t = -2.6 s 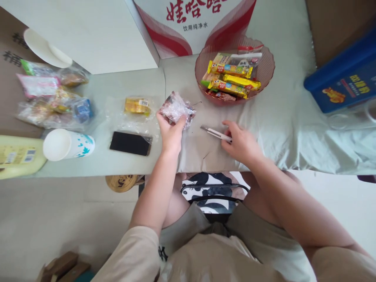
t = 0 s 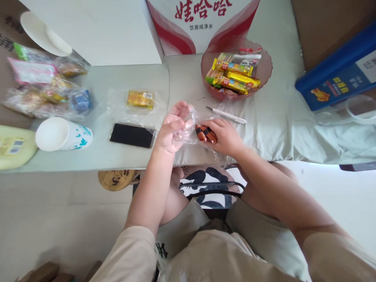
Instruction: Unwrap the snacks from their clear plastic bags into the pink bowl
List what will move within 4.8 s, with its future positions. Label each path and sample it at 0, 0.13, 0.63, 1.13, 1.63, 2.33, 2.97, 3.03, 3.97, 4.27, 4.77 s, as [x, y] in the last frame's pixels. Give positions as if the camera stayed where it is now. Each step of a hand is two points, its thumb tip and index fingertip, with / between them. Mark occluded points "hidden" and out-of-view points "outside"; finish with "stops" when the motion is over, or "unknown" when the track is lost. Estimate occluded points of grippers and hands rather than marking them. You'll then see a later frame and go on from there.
clear plastic bag: [194, 131] [195, 135] [205, 123] [202, 123] [199, 127] [207, 133] [204, 135] [202, 134] [201, 136] stops
red-brown snack packet: [206, 134] [209, 136] [272, 79] [228, 84] [234, 85] stops
left hand: [187, 116]/[185, 106] [174, 108]/[168, 103] [172, 117]/[163, 113] [180, 119]/[176, 114] [179, 121]/[174, 111] [185, 138]/[179, 139] [174, 116]/[166, 126] [175, 119]/[166, 126] [172, 139]/[165, 123] [166, 125]/[159, 120] [172, 138]/[175, 127]
right hand: [201, 142]/[200, 126] [203, 145]/[201, 128] [255, 83]/[252, 82] [222, 91]/[225, 74] [223, 143]/[219, 134] [226, 151]/[223, 130] [232, 136]/[234, 122] [234, 133]/[236, 122] [233, 127]/[239, 114] [231, 124]/[234, 112] [228, 130]/[223, 117]

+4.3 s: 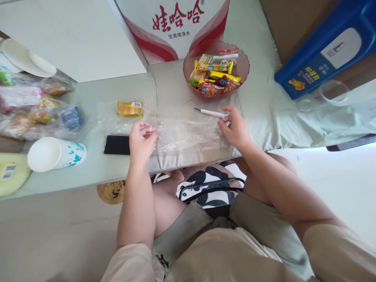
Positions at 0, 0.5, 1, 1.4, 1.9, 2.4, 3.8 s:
clear plastic bag: [189, 136] [192, 137] [200, 151] [206, 156] [200, 125] [204, 116] [198, 137]
left hand: [157, 132]/[149, 128] [165, 143]/[166, 132] [184, 147]/[190, 141] [195, 147]/[203, 141] [196, 133]/[198, 131] [184, 135]/[182, 136] [193, 138]/[194, 130]
right hand: [219, 122]/[221, 111] [216, 128]/[210, 117] [210, 138]/[209, 136] [205, 141]/[205, 140] [203, 137]/[204, 128] [211, 128]/[210, 134] [203, 131]/[205, 133]

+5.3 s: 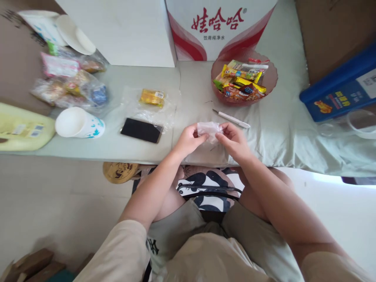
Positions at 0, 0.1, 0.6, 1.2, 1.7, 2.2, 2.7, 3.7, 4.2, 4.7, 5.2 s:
clear plastic bag: [209, 129] [184, 120] hidden hidden hidden hidden hidden hidden hidden hidden hidden
white paper cup with teal pattern: [79, 124] [79, 124] [79, 124] [80, 127] [167, 60] [197, 65] stops
clear plastic bag: [149, 106] [149, 106] [149, 106] [149, 106] [149, 106] [159, 109] [179, 117] [204, 132] [203, 135] [198, 131] [199, 128]
yellow snack packet: [152, 98] [152, 98] [152, 98] [152, 98] [152, 98] [158, 102] [180, 106] [204, 128] [205, 137] [202, 138] [199, 137]
left hand: [212, 136]/[209, 129] [185, 123]/[181, 119] [86, 112]/[57, 116] [108, 135]/[84, 133] [167, 86]/[168, 84] [158, 106]/[160, 98] [181, 122]/[192, 118] [209, 132]/[212, 132] [204, 130]/[211, 125] [205, 127]/[209, 126] [188, 123]/[187, 129]
right hand: [213, 134]/[218, 134] [211, 137]/[214, 137] [208, 139]/[208, 142] [207, 139]/[207, 144] [209, 140]/[206, 143] [209, 143]/[206, 147] [211, 139]/[209, 143] [209, 142]/[207, 140] [228, 155]/[212, 140] [220, 149]/[216, 149] [207, 134]/[208, 133]

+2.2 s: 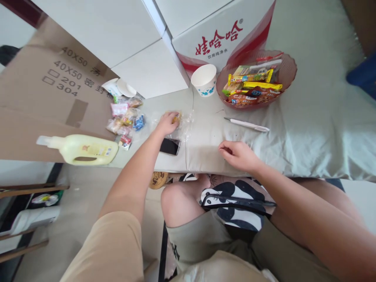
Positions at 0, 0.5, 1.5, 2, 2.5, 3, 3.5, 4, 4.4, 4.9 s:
clear plastic bag: [177, 124] [192, 130] [213, 142] [210, 145] [203, 143] [203, 140] [206, 133] [223, 136] [204, 136] [206, 139]
yellow snack packet: [176, 119] [192, 119] [213, 137] [215, 145] [213, 146] [210, 146] [214, 139] [215, 144] [207, 134] [210, 135]
left hand: [177, 121]/[178, 114] [196, 133]/[206, 127] [219, 140]/[223, 140] [215, 138]/[221, 133] [214, 136]/[220, 134] [199, 134]/[200, 139] [220, 149]/[213, 132] [226, 154]/[222, 133] [217, 139]/[212, 128] [220, 143]/[213, 127]
right hand: [222, 151]/[219, 155] [222, 147]/[221, 151] [222, 150]/[221, 147] [245, 163]/[225, 147] [232, 157]/[229, 157] [218, 143]/[220, 141] [212, 145]/[220, 119] [222, 136]/[221, 133] [222, 146]/[218, 152] [219, 145]/[212, 143]

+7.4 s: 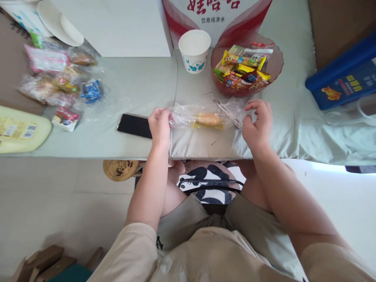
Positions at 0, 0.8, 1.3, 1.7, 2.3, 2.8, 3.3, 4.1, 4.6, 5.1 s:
clear plastic bag: [206, 117] [211, 127] [211, 131] [201, 138] [205, 134] [201, 132] [202, 132] [212, 131] [209, 128] [212, 140]
yellow snack packet: [208, 120] [209, 124] [211, 124] [210, 132] [259, 113] [283, 55] [271, 59] [274, 61] stops
left hand: [168, 104]/[167, 112] [196, 134]/[194, 126] [189, 117]/[187, 124] [197, 110]/[190, 120] [184, 105]/[177, 117] [180, 101]/[175, 113] [182, 102]/[175, 114] [195, 120]/[193, 111] [177, 115]/[168, 103] [195, 168]/[197, 148]
right hand: [247, 116]/[240, 108] [240, 119]/[236, 120] [230, 136]/[227, 139] [214, 138]/[206, 123] [252, 120]/[251, 115] [282, 42]/[295, 49] [283, 34]/[274, 51] [237, 146]/[247, 123] [244, 136]/[257, 118] [249, 152]/[250, 153]

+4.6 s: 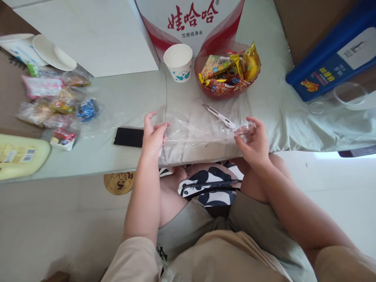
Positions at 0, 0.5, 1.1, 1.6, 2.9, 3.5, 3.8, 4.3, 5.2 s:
clear plastic bag: [201, 132] [205, 143] [215, 139] [213, 141] [212, 143] [214, 143] [211, 143] [212, 152] [200, 119]
left hand: [169, 123]/[160, 113] [192, 172]/[192, 152] [195, 145]/[194, 144] [208, 151]/[205, 137] [177, 134]/[178, 140] [182, 140]/[178, 125] [177, 139]/[179, 133] [180, 140]/[180, 128] [200, 125]/[202, 124]
right hand: [235, 135]/[243, 117] [242, 150]/[242, 151] [239, 129]/[234, 129] [239, 158]/[234, 169] [251, 144]/[246, 155] [252, 134]/[250, 137] [245, 142]/[249, 131] [235, 168]/[233, 152] [203, 126]/[204, 119]

